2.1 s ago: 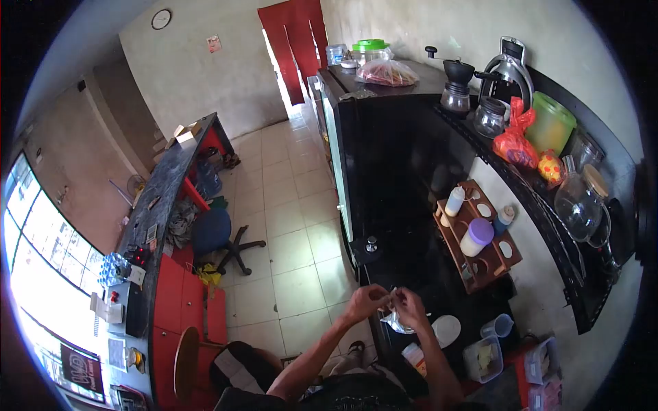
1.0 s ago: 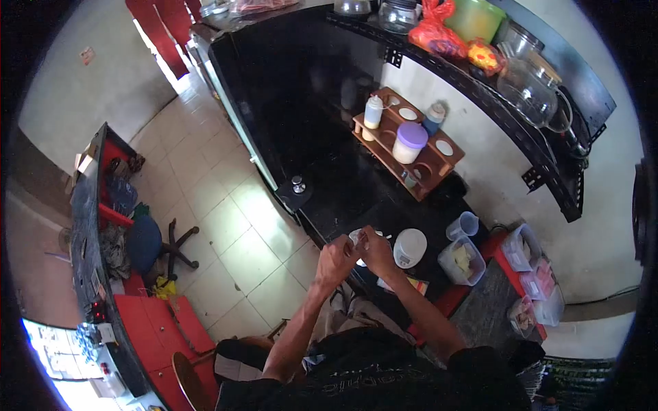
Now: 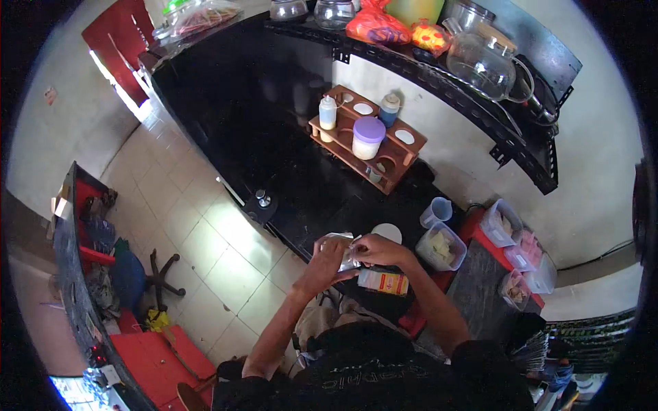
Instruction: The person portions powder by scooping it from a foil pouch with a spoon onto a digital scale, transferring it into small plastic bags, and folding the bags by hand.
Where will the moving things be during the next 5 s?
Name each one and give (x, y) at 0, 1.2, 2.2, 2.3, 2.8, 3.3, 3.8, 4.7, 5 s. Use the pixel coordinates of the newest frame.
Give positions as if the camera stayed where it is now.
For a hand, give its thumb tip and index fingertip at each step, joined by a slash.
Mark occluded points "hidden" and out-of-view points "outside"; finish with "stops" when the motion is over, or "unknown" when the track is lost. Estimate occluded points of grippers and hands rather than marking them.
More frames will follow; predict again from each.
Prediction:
small clear plastic bag: (349, 252) (337, 261) (304, 235) (303, 235) (301, 237) (316, 256) (319, 258) (332, 246) (337, 243)
silver foil pouch of powder: (343, 251) (338, 248) (320, 247) (320, 248) (337, 253) stops
small spoon: hidden hidden hidden hidden hidden hidden (346, 248) (352, 235) (350, 237)
left hand: (356, 269)/(349, 238) (337, 263)/(344, 257) (303, 237)/(308, 231) (305, 238)/(308, 232) (304, 241)/(303, 236) (321, 258)/(314, 249) (327, 264)/(318, 252) (340, 249)/(335, 234) (344, 247)/(338, 231)
right hand: (352, 256)/(359, 259) (344, 268)/(335, 259) (347, 231)/(351, 225) (345, 235)/(349, 228) (340, 234)/(344, 233) (344, 245)/(347, 240) (351, 245)/(351, 243) (366, 229)/(364, 231) (357, 235)/(358, 233)

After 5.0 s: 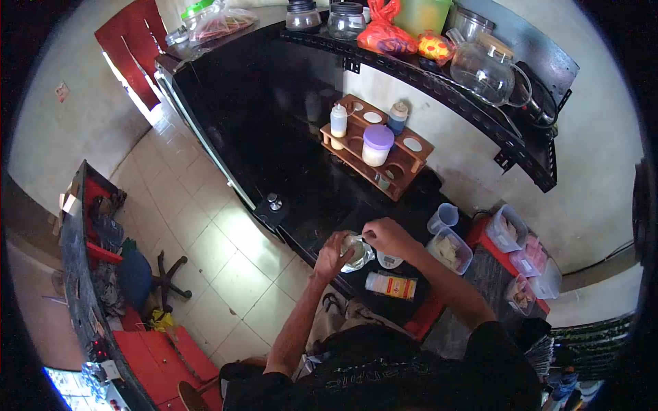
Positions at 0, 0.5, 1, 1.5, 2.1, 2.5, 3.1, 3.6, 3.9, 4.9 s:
small clear plastic bag: (347, 245) (331, 244) (317, 248) (329, 263) (334, 253) (340, 248) (324, 244) (323, 260) (328, 266) (339, 249)
small spoon: (359, 238) (367, 221) (359, 238) (354, 250) (363, 241) (359, 240) (365, 232) (355, 249) (356, 249) (362, 235)
left hand: (353, 249)/(347, 233) (338, 247)/(328, 235) (323, 253)/(313, 243) (336, 267)/(324, 255) (340, 259)/(332, 244) (348, 254)/(342, 237) (332, 246)/(322, 235) (328, 263)/(317, 252) (333, 269)/(322, 258) (345, 255)/(334, 239)
right hand: (366, 236)/(367, 235) (377, 222)/(381, 220) (356, 249)/(358, 246) (361, 249)/(358, 246) (375, 238)/(374, 239) (370, 236)/(370, 237) (370, 235)/(375, 232) (357, 252)/(359, 247) (358, 248)/(358, 245) (375, 231)/(375, 233)

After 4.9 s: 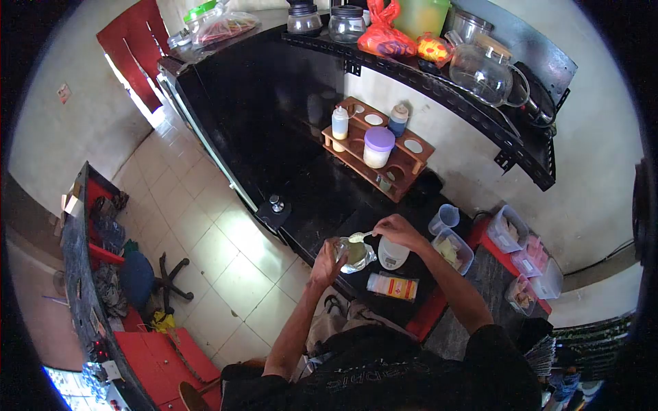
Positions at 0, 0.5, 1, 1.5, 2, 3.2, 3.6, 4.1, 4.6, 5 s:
small clear plastic bag: (340, 250) (349, 248) (331, 249) (327, 262) (336, 255) (341, 246) (352, 244) (397, 237) (397, 250) (397, 250)
small spoon: (363, 235) (356, 240) (357, 246) (358, 251) (365, 242) (367, 250) hidden hidden hidden hidden
left hand: (347, 255)/(336, 240) (355, 255)/(345, 238) (338, 253)/(325, 239) (334, 265)/(321, 253) (342, 261)/(330, 248) (350, 250)/(337, 235) (360, 248)/(344, 232) (331, 266)/(317, 253) (297, 301)/(298, 299) (318, 288)/(314, 277)
right hand: (376, 232)/(376, 233) (364, 243)/(368, 240) (363, 247)/(366, 245) (362, 251)/(363, 249) (377, 238)/(376, 241) (368, 254)/(370, 251) (363, 246)/(364, 235) (400, 236)/(403, 235) (412, 231)/(412, 229) (354, 278)/(346, 278)

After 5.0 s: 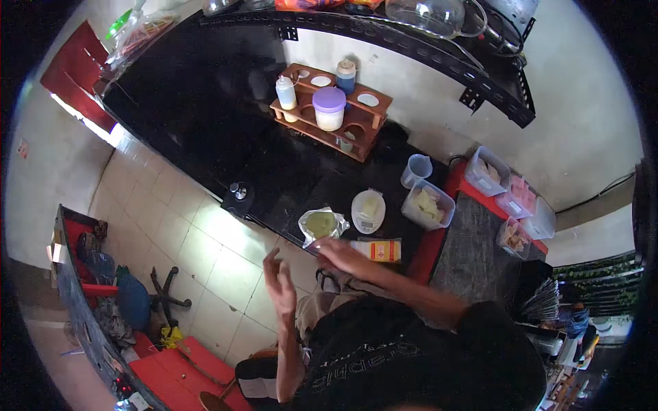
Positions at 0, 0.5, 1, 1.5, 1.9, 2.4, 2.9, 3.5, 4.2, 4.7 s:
small clear plastic bag: (369, 208) (369, 208) (369, 208) (369, 208) (368, 205) (339, 218) (322, 219) (323, 208) (329, 214) (339, 203)
left hand: (283, 265)/(278, 253) (270, 266)/(274, 249) (195, 293)/(197, 286) (231, 284)/(233, 277) (248, 267)/(252, 259) (350, 225)/(330, 204) (329, 223)/(323, 218) (271, 253)/(280, 247) (271, 258)/(282, 254) (290, 245)/(300, 242)
right hand: (321, 247)/(313, 248) (272, 290)/(249, 284) (364, 194)/(364, 188) (375, 190)/(377, 188) (372, 195)/(374, 193) (347, 214)/(348, 208) (329, 228)/(323, 215) (322, 215)/(328, 207) (335, 216)/(331, 206) (340, 209)/(332, 199)

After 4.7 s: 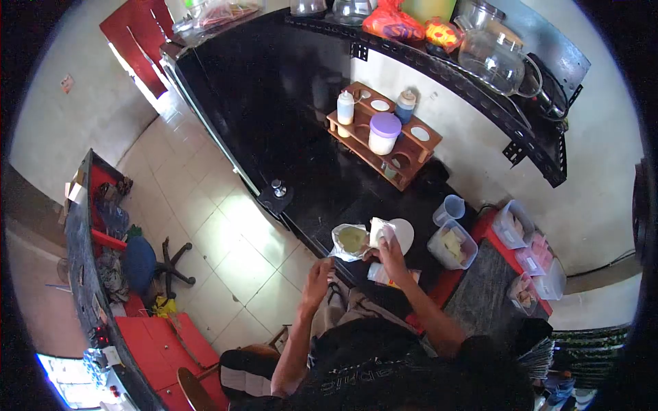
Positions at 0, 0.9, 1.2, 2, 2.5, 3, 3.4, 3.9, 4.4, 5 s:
small clear plastic bag: (379, 232) (408, 222) (410, 221) (399, 238) (400, 240) (400, 240) (401, 241) (411, 242) (375, 258) (361, 271)
left hand: (325, 261)/(333, 260) (328, 270)/(337, 269) (321, 274)/(330, 273) (321, 280)/(329, 279) (313, 292)/(318, 296) (308, 298)/(309, 291) (311, 295)/(315, 290) (341, 274)/(344, 266) (368, 259)/(364, 253) (353, 268)/(350, 264)
right hand: (379, 238)/(373, 227) (390, 220)/(395, 222) (406, 214)/(400, 219) (414, 223)/(408, 224) (423, 234)/(422, 230) (413, 230)/(413, 225) (406, 240)/(410, 235) (408, 242)/(409, 239) (387, 257)/(388, 250) (375, 268)/(377, 262)

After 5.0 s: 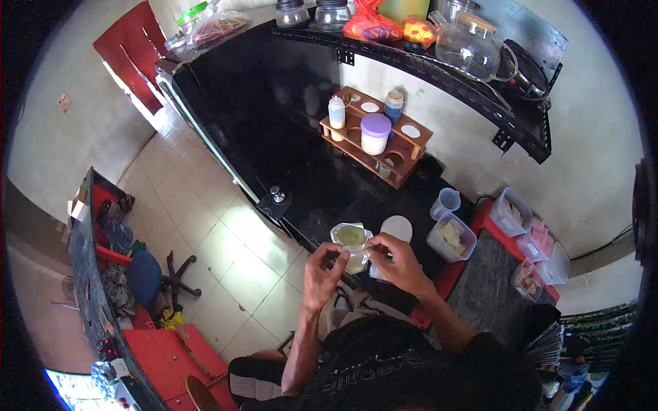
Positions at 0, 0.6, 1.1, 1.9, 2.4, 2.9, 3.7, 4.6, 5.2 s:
small clear plastic bag: (355, 258) (349, 284) (357, 280) (455, 231) (448, 232) (446, 232) hidden hidden hidden
small clear plastic bag: hidden hidden hidden hidden hidden hidden (379, 271) (371, 258) (347, 267)
left hand: (347, 257)/(345, 253) (346, 283)/(344, 280) (349, 281)/(346, 279) (321, 280)/(321, 280) (323, 285)/(324, 285) (318, 282)/(319, 283) (331, 288)/(334, 287) (358, 264)/(358, 262) (344, 260)/(345, 265)
right hand: (369, 254)/(370, 249) (356, 282)/(357, 277) (367, 279)/(368, 274) (465, 227)/(464, 227) (447, 224)/(446, 222) (446, 227)/(448, 225) (383, 262)/(384, 260) (383, 248)/(386, 244) (350, 269)/(352, 263)

